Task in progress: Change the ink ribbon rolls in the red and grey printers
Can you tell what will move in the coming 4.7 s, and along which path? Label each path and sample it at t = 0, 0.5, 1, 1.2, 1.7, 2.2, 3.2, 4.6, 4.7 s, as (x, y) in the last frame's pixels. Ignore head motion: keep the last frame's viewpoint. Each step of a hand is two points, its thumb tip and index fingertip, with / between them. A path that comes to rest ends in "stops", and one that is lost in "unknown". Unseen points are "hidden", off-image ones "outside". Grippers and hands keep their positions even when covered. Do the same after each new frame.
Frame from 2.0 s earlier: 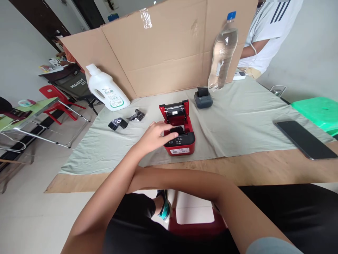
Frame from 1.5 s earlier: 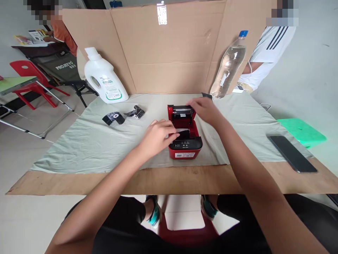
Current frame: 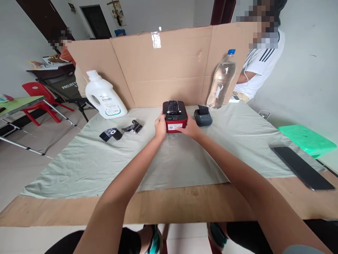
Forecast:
small grey printer: (203, 117) (200, 114) (189, 140) (182, 159) (182, 169) (183, 169) (185, 167) (181, 173) (181, 173)
black ribbon roll with white core: hidden hidden hidden hidden hidden hidden (182, 152) (177, 181) (177, 182)
left hand: (164, 116)/(169, 115) (159, 123)/(161, 121) (175, 158)/(173, 147) (173, 172)/(172, 156) (169, 174)/(174, 159) (168, 173)/(175, 159) (172, 172)/(174, 152) (171, 192)/(175, 175) (172, 191)/(175, 175)
right hand: (176, 129)/(181, 112) (193, 118)/(206, 108) (184, 147)/(202, 130) (178, 165)/(195, 144) (175, 178)/(194, 150) (176, 179)/(192, 154) (195, 149)/(184, 146) (179, 192)/(174, 182) (179, 193)/(174, 181)

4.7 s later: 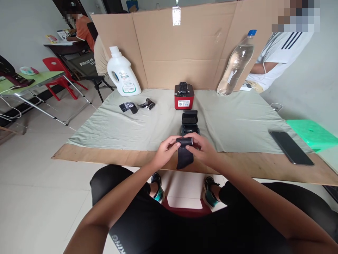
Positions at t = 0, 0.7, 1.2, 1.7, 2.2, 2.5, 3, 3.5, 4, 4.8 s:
black ribbon roll with white core: (184, 142) (184, 142) (185, 147) (184, 149) (185, 151) (186, 152) (184, 150) (180, 147) (151, 116) (141, 115)
left hand: (181, 144)/(183, 138) (182, 146)/(181, 141) (182, 155)/(186, 137) (183, 158)/(184, 138) (187, 162)/(189, 146) (187, 161)/(189, 146) (184, 156)/(188, 145) (180, 152)/(183, 145) (149, 114)/(149, 117) (138, 113)/(136, 115)
right hand: (186, 147)/(183, 140) (186, 145)/(185, 138) (186, 145)/(184, 138) (185, 146)/(185, 142) (186, 146)/(187, 143) (187, 146)/(188, 143) (188, 145)/(189, 142) (186, 151)/(184, 145) (180, 161)/(177, 157) (178, 167)/(174, 166)

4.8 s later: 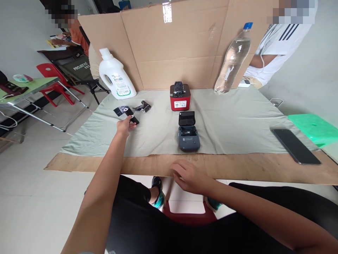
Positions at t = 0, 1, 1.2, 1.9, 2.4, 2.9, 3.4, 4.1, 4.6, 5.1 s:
small grey printer: (189, 134) (189, 134) (189, 134) (189, 134) (189, 134) (189, 134) (189, 134) (191, 136) (194, 141) (190, 140)
glossy black ribbon roll: (146, 107) (148, 97) (154, 113) (186, 135) (191, 135) (191, 130) (192, 132) (190, 132) hidden hidden
left hand: (132, 116)/(131, 119) (147, 104)/(146, 98) (146, 108)/(148, 106) (188, 140)/(191, 130) (189, 136)/(189, 129) (190, 129)/(191, 126) (185, 126)/(188, 127) (186, 121)/(189, 114) (186, 129)/(188, 124) (183, 133)/(183, 122)
right hand: (176, 173)/(171, 173) (175, 180)/(170, 178) (181, 158)/(176, 154) (196, 136)/(195, 141) (194, 145)/(193, 140) (197, 144)/(198, 135) (200, 138)/(198, 132) (198, 143)/(191, 142) (202, 139)/(195, 134) (194, 132)/(190, 123)

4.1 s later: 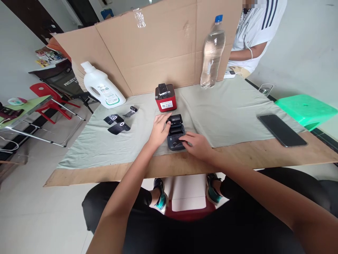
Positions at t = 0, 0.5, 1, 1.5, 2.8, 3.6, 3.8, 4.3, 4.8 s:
red and black printer: (166, 98) (166, 98) (166, 98) (166, 98) (166, 98) (167, 98) (167, 99) (168, 121) (168, 121)
small grey printer: (176, 135) (178, 140) (178, 139) (176, 138) (187, 97) (185, 94) stops
left hand: (170, 122)/(173, 114) (171, 129)/(174, 124) (171, 133)/(170, 122) (170, 133)/(170, 127) (176, 142)/(176, 132) (159, 99)/(157, 94) (160, 104)/(158, 94) (160, 135)/(156, 122) (157, 134)/(159, 125)
right hand: (185, 141)/(179, 140) (188, 137)/(181, 133) (181, 131)/(178, 123) (178, 144)/(183, 127) (185, 106)/(194, 96) (167, 106)/(174, 91) (169, 109)/(175, 93) (171, 135)/(178, 116) (171, 133)/(178, 113)

